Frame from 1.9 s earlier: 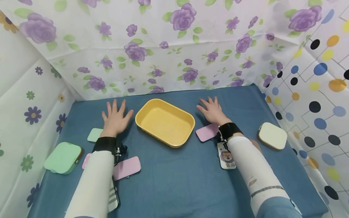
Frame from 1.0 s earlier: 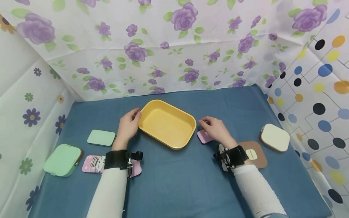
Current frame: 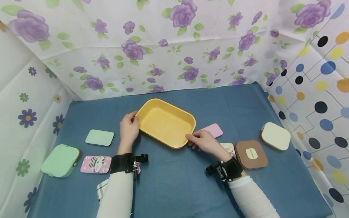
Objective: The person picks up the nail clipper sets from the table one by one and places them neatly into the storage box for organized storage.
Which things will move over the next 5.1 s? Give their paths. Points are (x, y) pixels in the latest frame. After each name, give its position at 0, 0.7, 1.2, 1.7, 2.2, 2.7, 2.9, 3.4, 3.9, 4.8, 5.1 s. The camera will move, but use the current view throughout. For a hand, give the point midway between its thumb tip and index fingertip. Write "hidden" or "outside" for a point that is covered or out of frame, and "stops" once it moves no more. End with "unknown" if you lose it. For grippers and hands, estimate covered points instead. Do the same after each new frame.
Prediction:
left hand: (136, 113) (135, 116) (139, 120) stops
right hand: (185, 139) (189, 131) (195, 124) (194, 123) (194, 121) (208, 120) (220, 121) (248, 127) (251, 134) (243, 145) (244, 144)

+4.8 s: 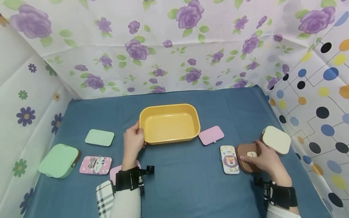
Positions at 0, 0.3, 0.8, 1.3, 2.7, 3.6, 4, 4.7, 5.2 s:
brown nail clipper case: (252, 157) (252, 157) (251, 158) (251, 159) (237, 143) (209, 130) (199, 127) (184, 125) (178, 124)
right hand: (245, 147) (245, 147) (248, 147) (247, 146) (240, 131) (215, 118) (204, 116) (190, 114) (183, 114)

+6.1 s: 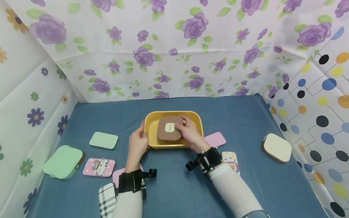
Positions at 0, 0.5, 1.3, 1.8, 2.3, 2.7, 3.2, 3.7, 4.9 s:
brown nail clipper case: (170, 128) (167, 128) (160, 132) stops
right hand: (174, 119) (170, 119) (164, 123) (162, 124) (163, 125) (163, 126) (164, 125) (165, 123) (185, 112)

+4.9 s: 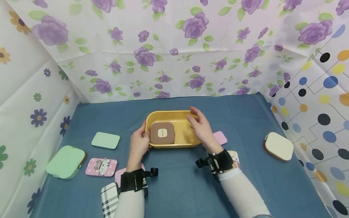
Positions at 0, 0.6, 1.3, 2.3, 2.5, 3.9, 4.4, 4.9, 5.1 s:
cream nail clipper case: (279, 147) (279, 147) (279, 147) (278, 146) (278, 146) (265, 148) (265, 148) (261, 145) (259, 142)
right hand: (186, 111) (205, 115) (243, 117) (264, 140) (264, 139) (263, 141) (264, 141) (256, 139) (255, 137)

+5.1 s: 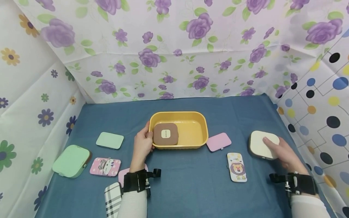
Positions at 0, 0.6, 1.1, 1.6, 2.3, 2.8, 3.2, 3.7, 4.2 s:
cream nail clipper case: (264, 145) (254, 137) (239, 134) (228, 132) (219, 129) (213, 128) (208, 128) (203, 129) (200, 128)
right hand: (260, 139) (253, 130) (240, 126) (230, 123) (222, 121) (215, 120) (211, 120) (206, 118) (202, 118)

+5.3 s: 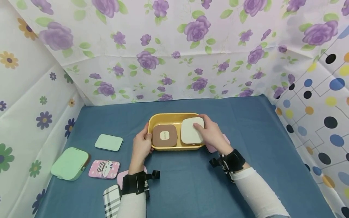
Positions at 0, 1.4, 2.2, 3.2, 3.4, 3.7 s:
right hand: (193, 119) (187, 124) (186, 129) stops

